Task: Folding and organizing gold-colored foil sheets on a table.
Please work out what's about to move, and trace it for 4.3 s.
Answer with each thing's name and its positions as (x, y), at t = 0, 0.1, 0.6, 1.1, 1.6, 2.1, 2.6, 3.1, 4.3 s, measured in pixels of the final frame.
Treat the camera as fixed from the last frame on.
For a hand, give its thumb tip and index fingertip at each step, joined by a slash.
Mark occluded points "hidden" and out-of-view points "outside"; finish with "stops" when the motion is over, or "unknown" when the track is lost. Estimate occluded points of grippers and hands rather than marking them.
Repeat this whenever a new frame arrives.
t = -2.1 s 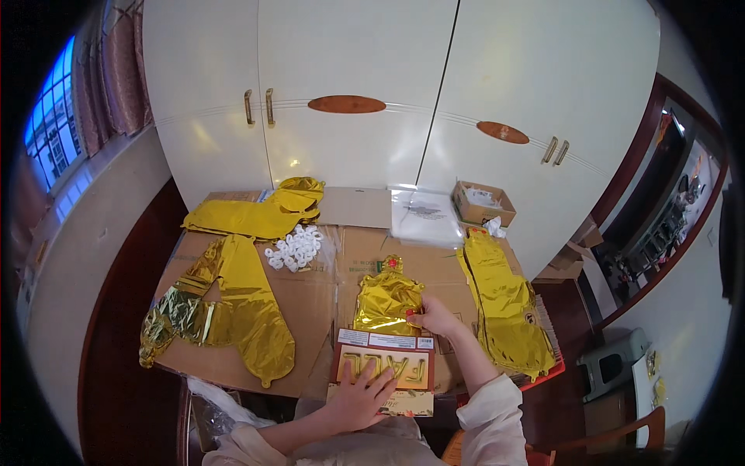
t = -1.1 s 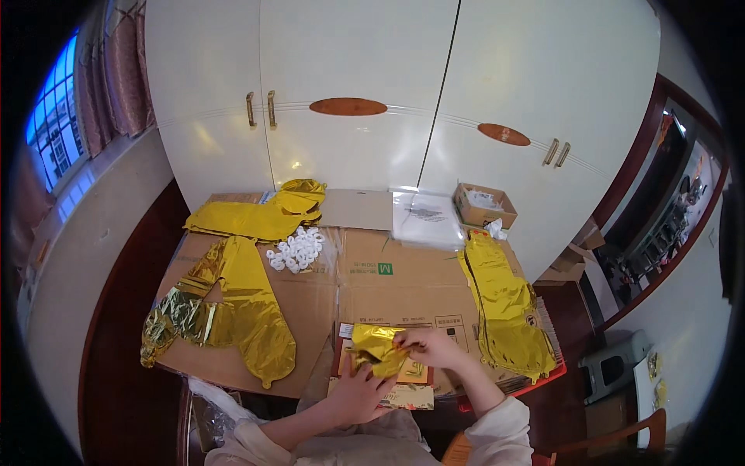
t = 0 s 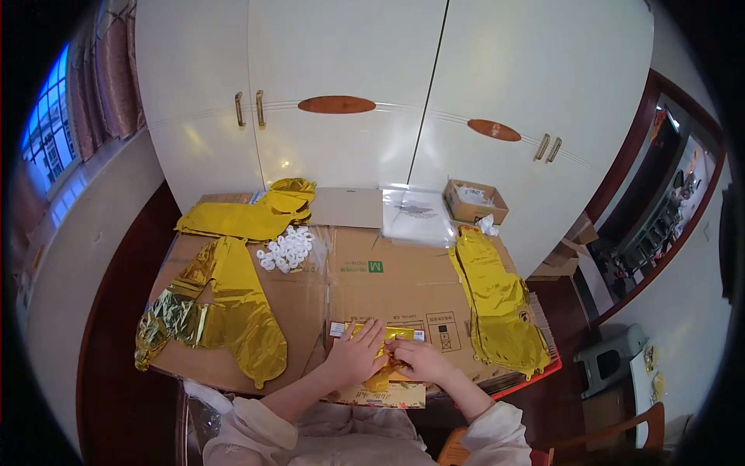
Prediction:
gold foil balloon sheet: (383, 349) (384, 353) (380, 358) (376, 355) (380, 364) (384, 360) (382, 362) stops
FALL printed backing card: (377, 368) (377, 368) (377, 368) (377, 368) (377, 368) (377, 368) (470, 385) (463, 320) (462, 321)
left hand: (380, 356)/(381, 329) (383, 359)/(382, 331) (377, 360)/(380, 331) (357, 349)/(359, 319) (384, 354)/(402, 331) (385, 356)/(408, 344) (387, 358)/(408, 344) (387, 360)/(407, 340) (388, 361)/(405, 335)
right hand: (398, 368)/(400, 359) (397, 370)/(397, 358) (388, 353)/(394, 326) (392, 355)/(404, 326) (391, 359)/(407, 332) (407, 408)/(396, 396) (511, 401)/(508, 397) (480, 363)/(475, 345) (409, 383)/(406, 372)

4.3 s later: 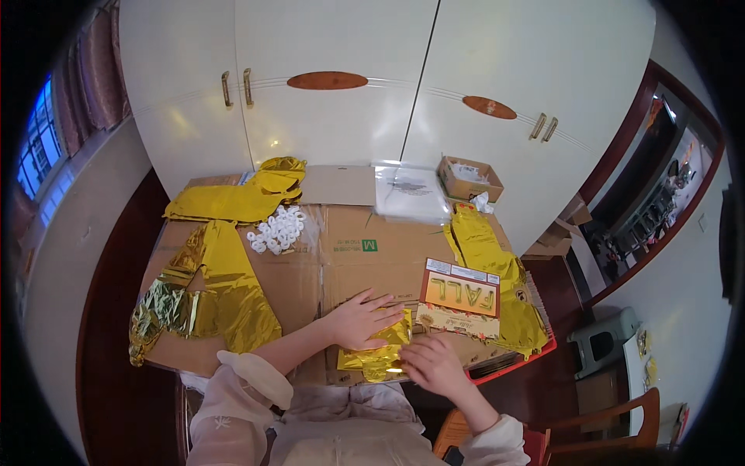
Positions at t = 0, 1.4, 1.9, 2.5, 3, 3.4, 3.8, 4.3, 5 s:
right hand: (407, 365)/(404, 353) (382, 350)/(386, 339) (380, 354)/(382, 346) (370, 354)/(374, 343) (376, 358)/(374, 349) (370, 357)/(367, 345) (369, 363)/(367, 352) (359, 373)/(363, 351) (383, 371)/(385, 354)

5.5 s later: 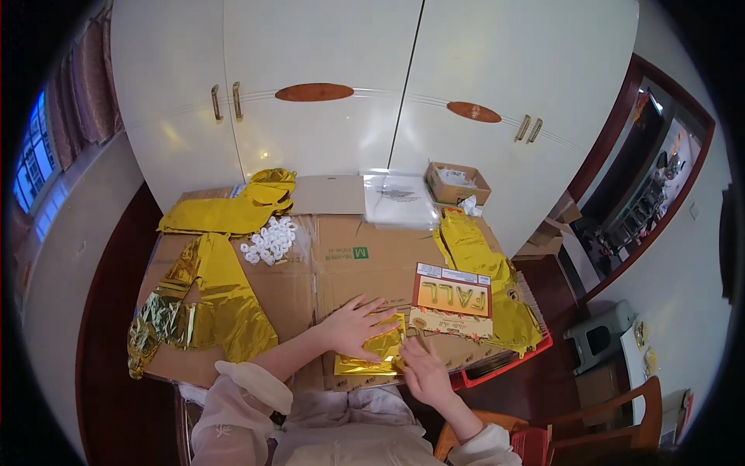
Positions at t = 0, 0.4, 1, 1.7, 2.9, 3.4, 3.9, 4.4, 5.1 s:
gold foil balloon sheet: (370, 346) (370, 345) (373, 345) (371, 347) (371, 371) (367, 361) (354, 357) stops
left hand: (379, 359)/(397, 322) (379, 359)/(400, 331) (380, 357)/(395, 330) (379, 354)/(390, 313) (340, 389)/(355, 374) (338, 356)/(345, 351) (326, 351)/(330, 348) stops
right hand: (403, 369)/(401, 350) (407, 380)/(401, 366) (402, 347)/(401, 327) (391, 340)/(396, 318) (408, 395)/(399, 371) (399, 349)/(396, 350) (391, 347)/(398, 338) (391, 349)/(392, 345) (395, 344)/(387, 341)

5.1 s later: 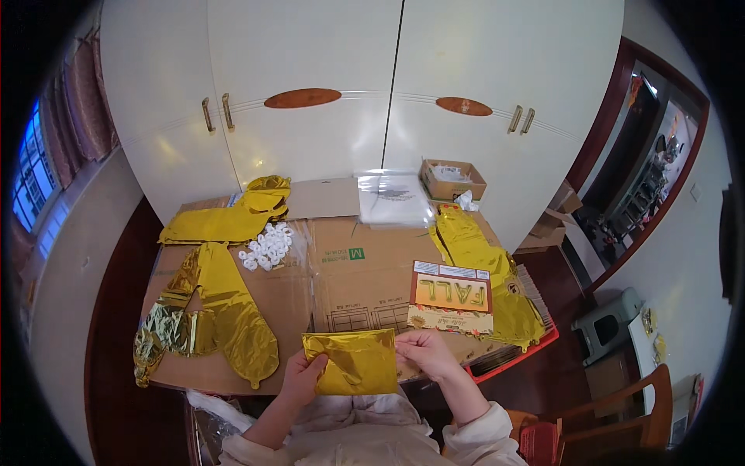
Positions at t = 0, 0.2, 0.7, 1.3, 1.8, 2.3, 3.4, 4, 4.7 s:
gold foil balloon sheet: (352, 362) (353, 363) (355, 363) (356, 361) (364, 365) (343, 355) (359, 331) (361, 345) (321, 358)
FALL printed backing card: (451, 298) (451, 298) (451, 298) (451, 298) (451, 298) (453, 301) (367, 330) (362, 342) (319, 347)
left hand: (325, 355)/(329, 352) (326, 355)/(330, 353) (328, 355)/(333, 351) (326, 359)/(332, 351) (333, 366)/(339, 356) (314, 360)/(317, 348) (337, 349)/(337, 333) (325, 355)/(325, 335) (308, 381)/(310, 391)
right hand: (393, 344)/(385, 342) (394, 347)/(387, 344) (392, 343)/(390, 340) (393, 345)/(393, 332) (392, 339)/(385, 334) (424, 355)/(443, 312) (387, 342)/(392, 329) (390, 341)/(388, 327) (401, 235)/(394, 222)

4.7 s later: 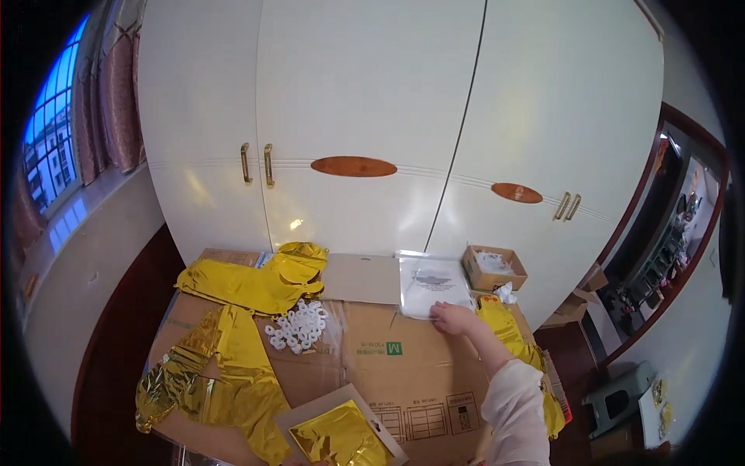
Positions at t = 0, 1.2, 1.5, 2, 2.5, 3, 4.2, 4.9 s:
gold foil balloon sheet: (340, 439) (332, 447) (330, 449) (362, 464) outside outside (384, 464) (387, 454)
FALL printed backing card: (341, 433) (331, 452) (327, 454) outside outside outside (384, 465) (386, 455)
clear plastic bag: (434, 287) (423, 397) (423, 409) (414, 408) (404, 412) (391, 415) (392, 442) (388, 444)
left hand: (323, 460)/outside outside/(324, 463) outside outside outside outside outside outside
right hand: (437, 325)/(431, 310) (411, 432)/(410, 422) (408, 440)/(410, 434) (396, 435)/(400, 434) (385, 439)/(390, 438) (381, 450)/(383, 448) outside outside

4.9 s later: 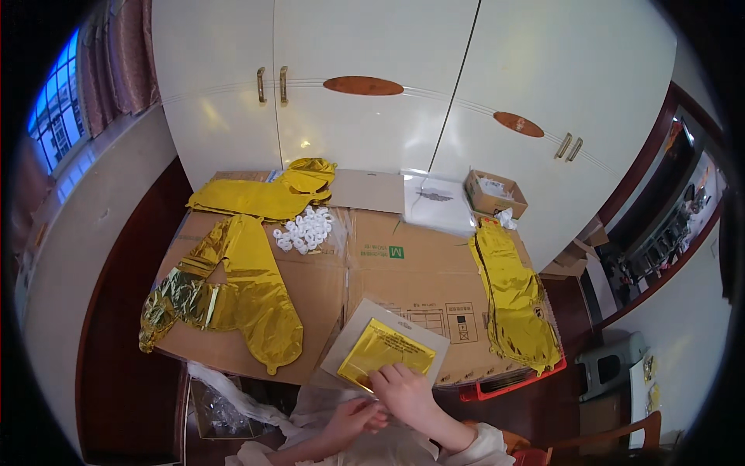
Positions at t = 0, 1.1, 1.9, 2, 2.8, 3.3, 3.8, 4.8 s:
gold foil balloon sheet: (387, 361) (387, 354) (391, 351) (394, 352) (396, 329) (392, 331) (390, 328) (402, 326)
FALL printed backing card: (385, 355) (387, 347) (388, 347) (391, 347) (390, 324) (392, 325) (390, 323) (399, 322)
clear plastic bag: (388, 351) (387, 347) (388, 348) (391, 348) (390, 325) (392, 326) (391, 324) (399, 323)
left hand: (380, 407)/(381, 407) (364, 395)/(371, 399) (365, 414)/(368, 416) (360, 383)/(364, 375) (386, 337)/(388, 306) (389, 332)/(379, 299) (384, 325)/(376, 292) (363, 369)/(363, 361)
right hand: (377, 389)/(381, 383) (381, 390)/(384, 371) (394, 394)/(392, 379) (397, 393)/(399, 375) (418, 338)/(424, 310) (396, 334)/(408, 301) (395, 339)/(414, 303) (396, 364)/(397, 346)

